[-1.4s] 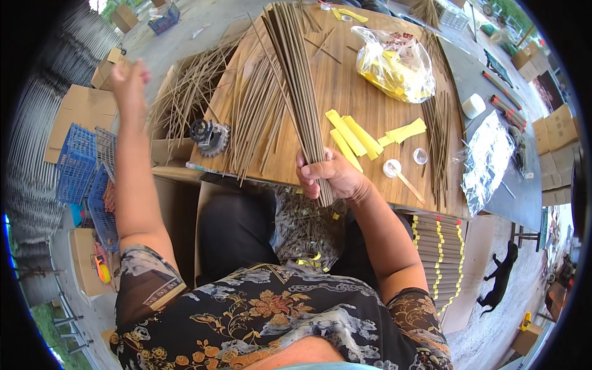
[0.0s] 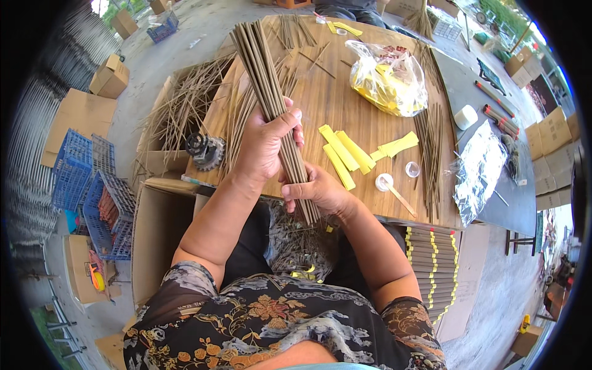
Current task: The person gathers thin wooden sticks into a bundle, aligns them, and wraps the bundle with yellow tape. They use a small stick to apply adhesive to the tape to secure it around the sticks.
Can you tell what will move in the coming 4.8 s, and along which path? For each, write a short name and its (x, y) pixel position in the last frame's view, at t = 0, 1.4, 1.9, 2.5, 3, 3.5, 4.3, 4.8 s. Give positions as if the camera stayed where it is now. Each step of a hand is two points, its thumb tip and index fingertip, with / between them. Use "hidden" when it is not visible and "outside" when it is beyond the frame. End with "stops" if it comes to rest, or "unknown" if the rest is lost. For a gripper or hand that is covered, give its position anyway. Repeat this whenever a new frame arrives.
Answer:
bundle of thin brown sticks: (279, 128) (287, 137) (291, 135) (295, 134) (292, 132) (296, 129) (286, 132) (289, 131)
left hand: (294, 113)/(294, 103) (287, 122)/(295, 108) (267, 101)/(284, 97) (267, 118)/(269, 113) (272, 116)/(267, 117) (240, 101)/(239, 102) (256, 86)/(251, 96) (235, 68)/(232, 74)
right hand: (286, 194)/(284, 185) (290, 190)/(284, 181) (294, 186)/(290, 179) (300, 179)/(293, 176) (294, 184)/(291, 178) (302, 174)/(294, 175) (290, 180)/(291, 178) (291, 186)/(290, 175)

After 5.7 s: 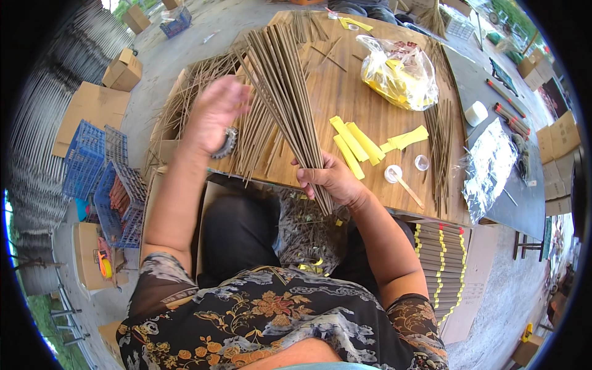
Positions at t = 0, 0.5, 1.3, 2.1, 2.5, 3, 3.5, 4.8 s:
bundle of thin brown sticks: (297, 120) (290, 133) (297, 130) (294, 137) (294, 136) (292, 124) (295, 123) (302, 141)
left hand: (229, 82)/(235, 77) (287, 89)/(293, 90) (301, 100)/(303, 91) (300, 106)/(299, 95) (302, 105)/(301, 98) (293, 85)/(293, 78) (270, 60)/(251, 35) outside
right hand: (301, 174)/(296, 165) (300, 188)/(296, 179) (302, 181)/(296, 168) (295, 186)/(294, 180) (294, 186)/(298, 183) (294, 186)/(301, 182) (297, 186)/(305, 183) (301, 191)/(306, 188)

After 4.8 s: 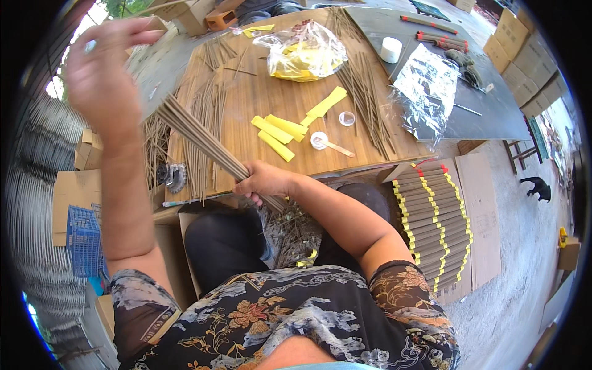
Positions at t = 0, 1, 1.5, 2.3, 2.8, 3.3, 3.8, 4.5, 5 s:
bundle of thin brown sticks: (218, 154) (193, 159) (190, 136) (151, 173) (204, 162) (202, 144) (208, 162) (215, 174) (221, 176)
left hand: (112, 32)/(113, 29) (158, 134)/(179, 105) (195, 128)/(190, 107) (100, 150)/(105, 155) (188, 131)/(193, 132) (201, 126)/(199, 123) (198, 134)/(202, 131) (205, 139)/(208, 142) (209, 138)/(213, 149)
right hand: (235, 193)/(240, 189) (215, 205)/(217, 197) (209, 170)/(209, 155) (245, 216)/(252, 217) (218, 201)/(221, 198) (217, 179)/(226, 174) (221, 194)/(230, 191) (224, 205)/(231, 206) (231, 204)/(241, 209)

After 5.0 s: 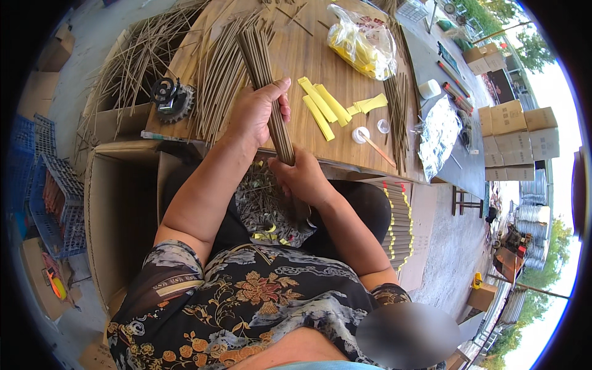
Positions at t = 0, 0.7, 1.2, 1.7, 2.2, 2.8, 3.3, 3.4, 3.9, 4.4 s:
bundle of thin brown sticks: (277, 127) (270, 136) (269, 131) (281, 143) (276, 137) (275, 138) (277, 145) (274, 141) (273, 136) (276, 145)
left hand: (288, 77)/(282, 92) (276, 72)/(276, 86) (280, 76)/(274, 87) (285, 73)/(278, 90) (284, 74)/(279, 87) (280, 73)/(278, 87) (278, 72)/(275, 87) (279, 75)/(275, 88) (282, 76)/(276, 90) (275, 70)/(273, 84)
right hand: (270, 163)/(281, 173) (260, 170)/(267, 173) (263, 167)/(269, 175) (272, 176)/(282, 184) (268, 174)/(275, 178) (269, 180)/(276, 184) (271, 183)/(279, 191) (268, 178)/(274, 182) (266, 175)/(272, 179) (268, 185)/(272, 188)

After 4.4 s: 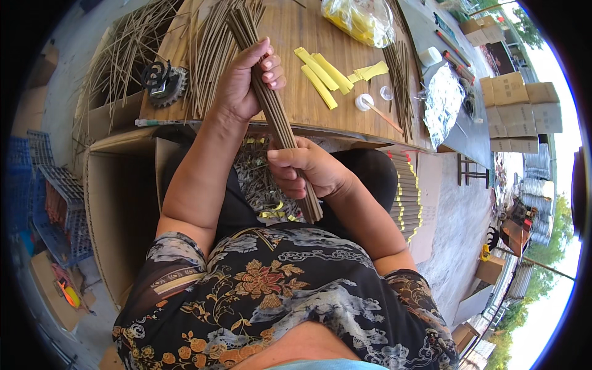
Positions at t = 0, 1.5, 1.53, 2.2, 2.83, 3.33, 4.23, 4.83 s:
bundle of thin brown sticks: (276, 115) (275, 114) (275, 117) (270, 106) (269, 132) (260, 129) (260, 128) (265, 120)
left hand: (267, 39)/(267, 53) (268, 39)/(267, 55) (264, 36)/(264, 53) (267, 39)/(265, 55) (221, 22)/(224, 38) (219, 23)/(220, 40) (221, 23)/(221, 38) (232, 27)/(228, 40)
right hand: (271, 157)/(275, 160) (271, 158)/(276, 162) (272, 160)/(276, 165) (270, 154)/(280, 160) (280, 182)/(291, 188) (278, 190)/(281, 194) (274, 187)/(282, 190) (284, 167)/(295, 163)

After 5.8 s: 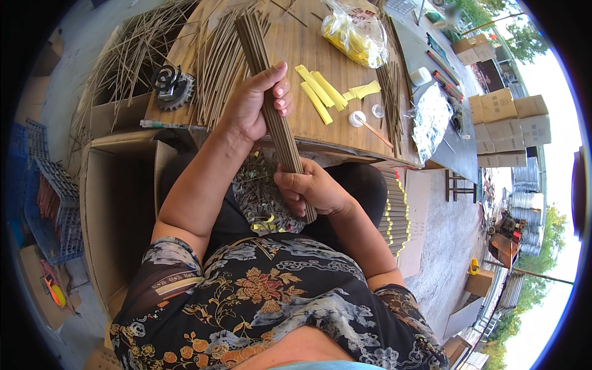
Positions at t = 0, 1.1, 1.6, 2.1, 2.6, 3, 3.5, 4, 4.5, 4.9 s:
bundle of thin brown sticks: (278, 120) (261, 138) (266, 138) (268, 138) (256, 130) (249, 120) (249, 119) (246, 119) (225, 115) (221, 118)
small bunch of thin brown sticks: hidden hidden hidden hidden hidden hidden hidden (259, 117) (290, 145) (281, 81)
left hand: (282, 63)/(276, 81) (228, 58)/(234, 73) (268, 71)/(256, 90) (274, 79)/(269, 91) (261, 83)/(259, 99) (250, 81)/(255, 97) (247, 79)/(253, 93) (243, 76)/(249, 89) (196, 64)/(210, 78) (204, 64)/(202, 81)
right hand: (279, 178)/(284, 182) (263, 194)/(280, 196) (262, 182)/(272, 170) (263, 174)/(269, 176) (256, 169)/(268, 166) (267, 151)/(279, 142) (267, 149)/(279, 143) (269, 147)/(273, 135) (305, 171)/(303, 158) (279, 81)/(280, 81)

